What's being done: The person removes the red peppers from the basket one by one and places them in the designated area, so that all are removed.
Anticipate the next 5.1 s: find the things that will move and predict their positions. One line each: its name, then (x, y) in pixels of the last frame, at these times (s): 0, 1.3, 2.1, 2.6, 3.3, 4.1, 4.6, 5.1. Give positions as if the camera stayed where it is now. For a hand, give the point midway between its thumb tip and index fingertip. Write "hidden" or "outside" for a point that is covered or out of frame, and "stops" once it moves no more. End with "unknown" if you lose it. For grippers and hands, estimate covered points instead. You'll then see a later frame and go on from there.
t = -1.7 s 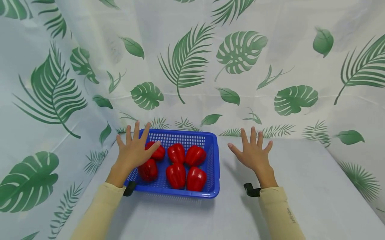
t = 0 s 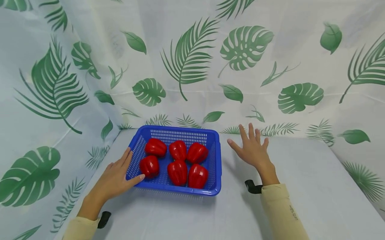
red bell pepper: (197, 153) (197, 153) (197, 153) (197, 153) (196, 154) (192, 154) (190, 150) (190, 146)
right hand: (241, 133) (222, 126) (209, 126) (203, 135) (198, 143) (195, 149) (194, 144) (194, 139)

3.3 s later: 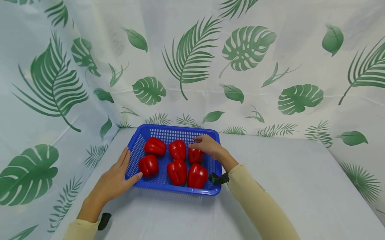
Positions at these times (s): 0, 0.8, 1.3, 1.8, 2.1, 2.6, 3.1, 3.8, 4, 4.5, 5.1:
red bell pepper: (196, 154) (192, 153) (190, 150) (190, 146) (194, 143) (202, 139) (213, 138) (229, 138) (231, 139) (233, 146) (233, 154)
right hand: (198, 143) (195, 149) (194, 144) (194, 139) (198, 134) (208, 132) (219, 131) (234, 131) (237, 132) (239, 138) (239, 146)

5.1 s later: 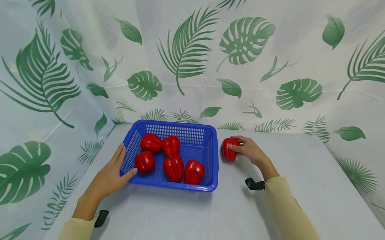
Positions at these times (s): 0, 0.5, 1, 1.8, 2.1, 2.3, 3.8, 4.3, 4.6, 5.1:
red bell pepper: (194, 172) (194, 172) (194, 172) (194, 172) (194, 172) (194, 172) (190, 172) (187, 172) (187, 170) (184, 168)
right hand: (236, 142) (235, 143) (240, 134) (235, 127) (226, 130) (219, 137) (194, 167) (190, 169) (191, 166) (190, 162)

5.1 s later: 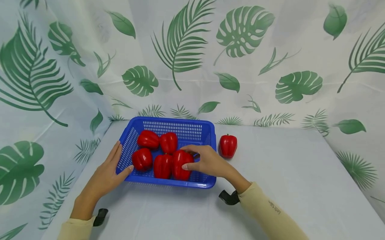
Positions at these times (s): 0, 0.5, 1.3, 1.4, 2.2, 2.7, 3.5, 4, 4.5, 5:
red bell pepper: (182, 165) (186, 158) (204, 154) (209, 152) (230, 161) (232, 168) (230, 172) stops
right hand: (188, 158) (194, 150) (214, 146) (219, 145) (241, 153) (242, 159) (239, 164) (239, 166) (246, 154) (244, 135)

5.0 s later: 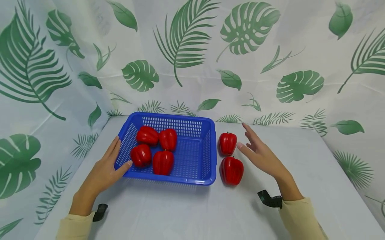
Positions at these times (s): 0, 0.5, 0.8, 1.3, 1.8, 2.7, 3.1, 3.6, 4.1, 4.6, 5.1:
right hand: (245, 133) (228, 120) (216, 114) (195, 108) (175, 112) (171, 126) (173, 132) (174, 134) (174, 135) (174, 138) (174, 129)

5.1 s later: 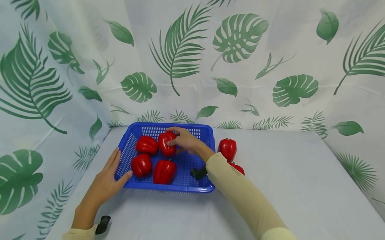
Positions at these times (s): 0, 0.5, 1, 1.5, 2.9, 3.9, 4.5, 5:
red bell pepper: (168, 143) (172, 135) (183, 132) (195, 131) (230, 133) (251, 144) (250, 152) (249, 153)
right hand: (173, 137) (179, 129) (190, 125) (203, 123) (240, 125) (260, 136) (259, 144) (256, 145)

